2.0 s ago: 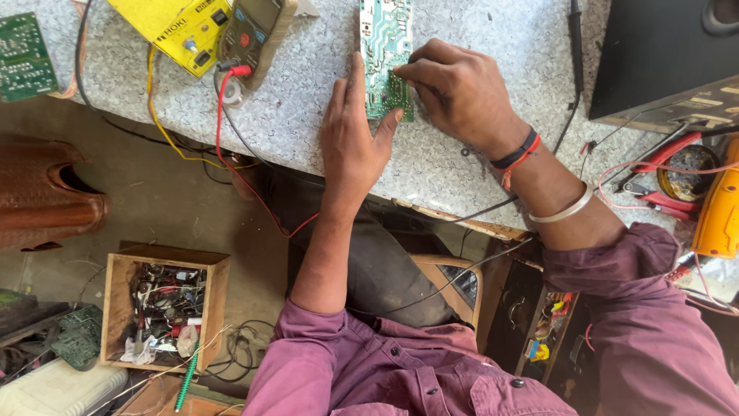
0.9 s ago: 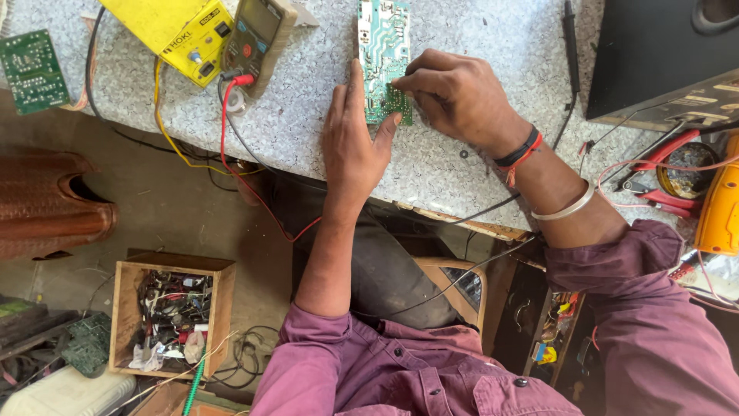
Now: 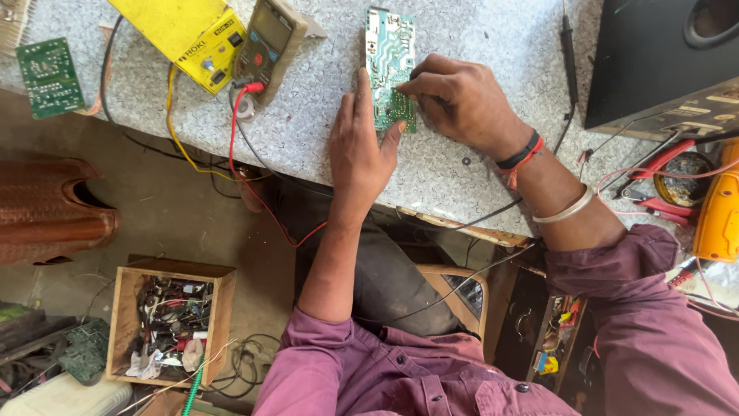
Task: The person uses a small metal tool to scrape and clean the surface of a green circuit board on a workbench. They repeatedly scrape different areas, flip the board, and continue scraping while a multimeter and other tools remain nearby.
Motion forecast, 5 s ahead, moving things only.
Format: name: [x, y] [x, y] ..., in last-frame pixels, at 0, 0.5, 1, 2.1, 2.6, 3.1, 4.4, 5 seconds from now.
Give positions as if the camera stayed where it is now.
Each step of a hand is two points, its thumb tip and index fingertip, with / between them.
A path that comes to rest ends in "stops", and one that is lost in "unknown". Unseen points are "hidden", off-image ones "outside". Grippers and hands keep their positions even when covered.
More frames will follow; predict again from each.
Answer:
green and white circuit board: [390, 72] [391, 69] [389, 70] [378, 78] [378, 80] [375, 84] [379, 77] [378, 77]
small metal scraping tool: [404, 94] [406, 92] [403, 92] [388, 95] stops
left hand: [407, 123]/[358, 69] [407, 121]/[358, 65] [404, 124]/[355, 70] [392, 128]/[346, 74] [407, 134]/[347, 76] [404, 144]/[343, 72] [390, 141]/[349, 72] [391, 141]/[348, 71]
right hand: [425, 99]/[404, 91] [426, 97]/[406, 91] [420, 95]/[402, 90] [402, 105]/[384, 87] stops

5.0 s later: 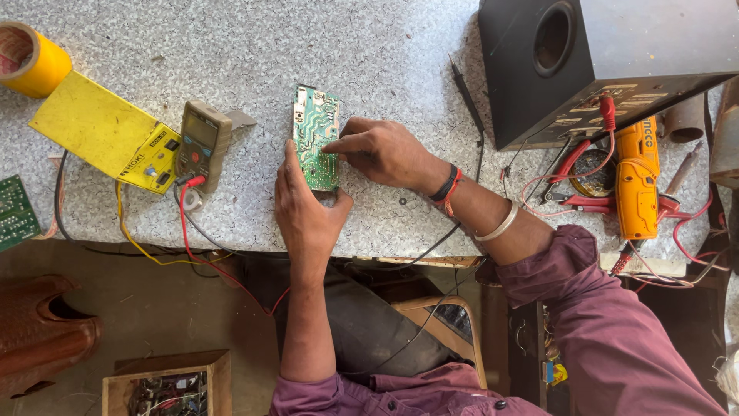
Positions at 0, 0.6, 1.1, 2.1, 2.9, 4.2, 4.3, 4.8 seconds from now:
green and white circuit board: [315, 139] [327, 130] stops
small metal scraping tool: [330, 154] [343, 146] [341, 141] [342, 148] [340, 145] stops
left hand: [342, 190]/[286, 140] [357, 186]/[298, 137] stops
right hand: [343, 159]/[325, 150] [355, 148]/[340, 144] [356, 145]/[339, 139] [360, 149]/[340, 145] [357, 146]/[338, 143] [352, 152]/[335, 144] [348, 155]/[333, 149] [347, 154]/[334, 148]

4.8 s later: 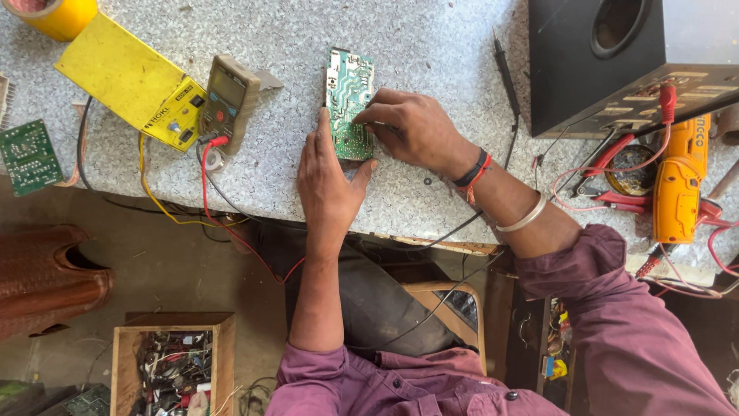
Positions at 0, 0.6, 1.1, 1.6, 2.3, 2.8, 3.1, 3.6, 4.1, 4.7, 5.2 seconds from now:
left hand: [377, 164]/[320, 108] [376, 163]/[320, 108] [376, 164]/[320, 108] [371, 167]/[318, 108] [367, 168]/[317, 112] [363, 171]/[312, 114] [365, 171]/[310, 117] [365, 171]/[311, 116] [367, 170]/[313, 114] stops
right hand: [371, 130]/[359, 122] [374, 125]/[360, 115] [372, 126]/[358, 117] [369, 127]/[355, 117] [363, 129]/[352, 121] [359, 134]/[348, 124] [356, 134]/[345, 125] [356, 135]/[346, 125] [356, 129]/[347, 121] [356, 138]/[347, 129] [365, 131]/[353, 122]

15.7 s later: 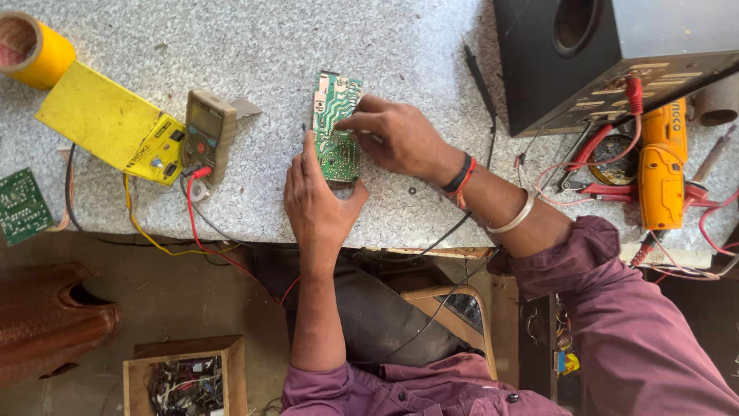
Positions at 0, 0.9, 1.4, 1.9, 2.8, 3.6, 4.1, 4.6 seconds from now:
small metal scraping tool: [343, 131] [362, 112] [356, 121] stops
right hand: [355, 136]/[338, 127] [374, 116]/[358, 109] [372, 127]/[351, 118] stops

